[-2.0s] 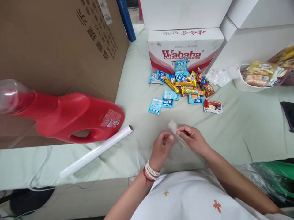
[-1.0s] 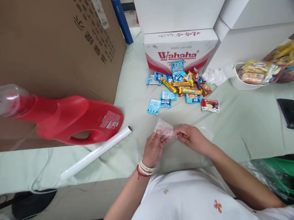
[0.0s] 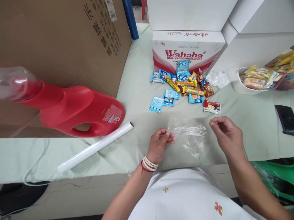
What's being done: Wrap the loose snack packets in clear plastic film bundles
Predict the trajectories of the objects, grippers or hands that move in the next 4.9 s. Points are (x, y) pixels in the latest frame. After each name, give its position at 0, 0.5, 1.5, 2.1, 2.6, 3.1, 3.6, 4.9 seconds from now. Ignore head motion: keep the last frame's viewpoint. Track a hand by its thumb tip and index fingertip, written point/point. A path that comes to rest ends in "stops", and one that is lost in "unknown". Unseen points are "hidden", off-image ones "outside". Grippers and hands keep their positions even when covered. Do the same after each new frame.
clear plastic film sheet: (189, 133) (181, 132) (180, 134) (181, 134) (184, 138) (176, 116) (188, 132) (189, 132)
left hand: (171, 132)/(169, 134) (170, 132)/(170, 134) (161, 127)/(162, 128) (159, 122)/(159, 124) (161, 124)/(160, 126) (139, 116)/(140, 117) (166, 133)/(171, 134) (167, 133)/(169, 122)
right hand: (211, 123)/(210, 122) (178, 136)/(177, 138) (187, 127)/(187, 128) (199, 149)/(192, 148) (184, 141)/(172, 126) (208, 104)/(207, 102) (220, 136)/(211, 131) (213, 124)/(215, 127)

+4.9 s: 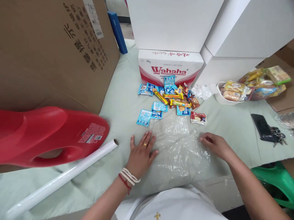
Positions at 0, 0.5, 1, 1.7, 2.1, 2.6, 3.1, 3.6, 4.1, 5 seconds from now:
clear plastic film sheet: (178, 147) (177, 152) (174, 152) (175, 154) (173, 153) (171, 159) (170, 154) (171, 150) (169, 139) (163, 141)
bunch of blue snack packets: (153, 114) (152, 113) (150, 117) (143, 120) (151, 117) (171, 148) (173, 146) stops
left hand: (156, 149)/(158, 136) (158, 158)/(158, 142) (159, 162)/(158, 146) (159, 163)/(158, 147) (158, 163)/(156, 146) (156, 163)/(152, 146) (148, 178)/(160, 168) (149, 175)/(153, 177) (145, 136)/(144, 138) (169, 165)/(175, 159)
right hand: (201, 137)/(203, 140) (162, 111)/(156, 101) (161, 114)/(149, 112) (149, 118)/(138, 118) (159, 123)/(152, 112) (182, 154)/(172, 142) (187, 168)/(179, 153) (201, 166)/(198, 169) (190, 129)/(187, 127) (176, 139)/(176, 138)

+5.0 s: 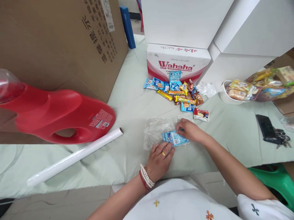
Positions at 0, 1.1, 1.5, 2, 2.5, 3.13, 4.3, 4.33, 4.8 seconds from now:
clear plastic film sheet: (165, 133) (171, 131) (168, 134) (174, 139) (169, 139) (179, 140) (221, 122) (232, 116) (240, 99)
bunch of blue snack packets: (175, 138) (175, 139) (171, 136) (173, 140) (169, 139) (175, 140) (221, 123) (232, 117) (240, 99)
left hand: (170, 154)/(176, 150) (174, 147)/(178, 141) (172, 149)/(178, 145) (163, 137)/(170, 132) (157, 137)/(156, 139) (171, 140)/(171, 140) (152, 152)/(153, 145) (149, 154)/(151, 147) unknown
right hand: (178, 132)/(178, 131) (172, 125)/(172, 117) (179, 145)/(176, 148) (178, 148)/(173, 151) (177, 151)/(174, 152) (192, 142)/(194, 138) (225, 123)/(225, 119) (234, 117)/(235, 113) unknown

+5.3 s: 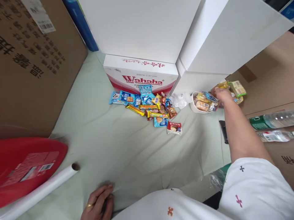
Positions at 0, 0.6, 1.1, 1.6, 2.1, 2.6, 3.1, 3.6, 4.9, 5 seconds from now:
clear plastic film sheet: hidden (182, 104) (156, 157) (147, 155) (153, 153) (144, 155) (152, 153) (143, 156) stops
left hand: (109, 195)/(113, 189) (103, 201)/(108, 198) (158, 160)/(155, 161) (144, 158)/(141, 161) (138, 162)/(135, 164) (122, 161)/(124, 164) (138, 176)/(140, 178) (126, 165)/(119, 155) (133, 153)/(136, 156) (124, 153)/(127, 157)
right hand: (217, 86)/(215, 91) (182, 107)/(180, 106) (162, 161)/(157, 162) (151, 154)/(151, 153) (173, 141)/(174, 140) (159, 150)/(160, 148) (154, 151)/(151, 150) (152, 160)/(156, 161) (148, 154)/(151, 156) (156, 149)/(160, 149)

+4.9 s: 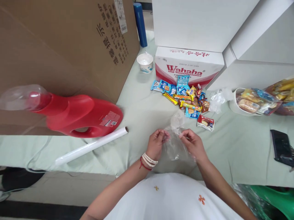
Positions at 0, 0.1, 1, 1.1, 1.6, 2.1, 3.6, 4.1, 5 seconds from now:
clear plastic film sheet: (176, 136) (175, 137) (180, 145) (181, 144) (182, 140) (180, 140) (179, 144) stops
bunch of blue snack packets: (182, 84) (182, 84) (182, 84) (182, 84) (182, 84) (180, 87) (195, 93) (184, 93) (183, 91)
left hand: (166, 130)/(167, 135) (159, 128)/(159, 133) (162, 130)/(161, 122) (163, 133)/(164, 126) (161, 140)/(160, 127) (164, 141)/(168, 132) stops
right hand: (178, 135)/(180, 138) (186, 133)/(188, 135) (209, 141)/(210, 144) (210, 139)/(207, 137) (194, 127)/(191, 128) (184, 96)/(180, 87) (200, 87)/(198, 85) (188, 98)/(184, 94) (181, 90)/(186, 90)

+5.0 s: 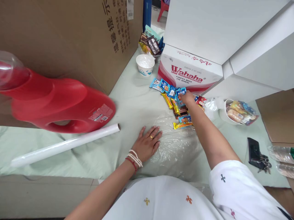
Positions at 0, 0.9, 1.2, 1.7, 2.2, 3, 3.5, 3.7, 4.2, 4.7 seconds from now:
clear plastic film sheet: (175, 145) (177, 147) (173, 150) (171, 152) (166, 150) (168, 139) (166, 135) (168, 134) (165, 137) (169, 145)
bunch of blue snack packets: (182, 94) (190, 101) (187, 146) (169, 151) (167, 146) (167, 146) (160, 144) (164, 147) (170, 148) (165, 145)
left hand: (159, 141)/(164, 133) (160, 148)/(161, 135) (153, 154)/(155, 139) (150, 155)/(149, 140) (135, 176)/(148, 165) (148, 134)/(148, 136) (147, 130)/(142, 122) (159, 143)/(164, 139) (161, 146)/(165, 143) (147, 138)/(147, 133)
right hand: (180, 93)/(184, 93) (187, 104)/(189, 99) (186, 148)/(186, 145) (170, 154)/(168, 150) (182, 181)/(178, 169) (191, 142)/(187, 140) (165, 145)/(160, 141) (167, 146)/(161, 143) (170, 126)/(169, 127) (167, 157)/(157, 152)

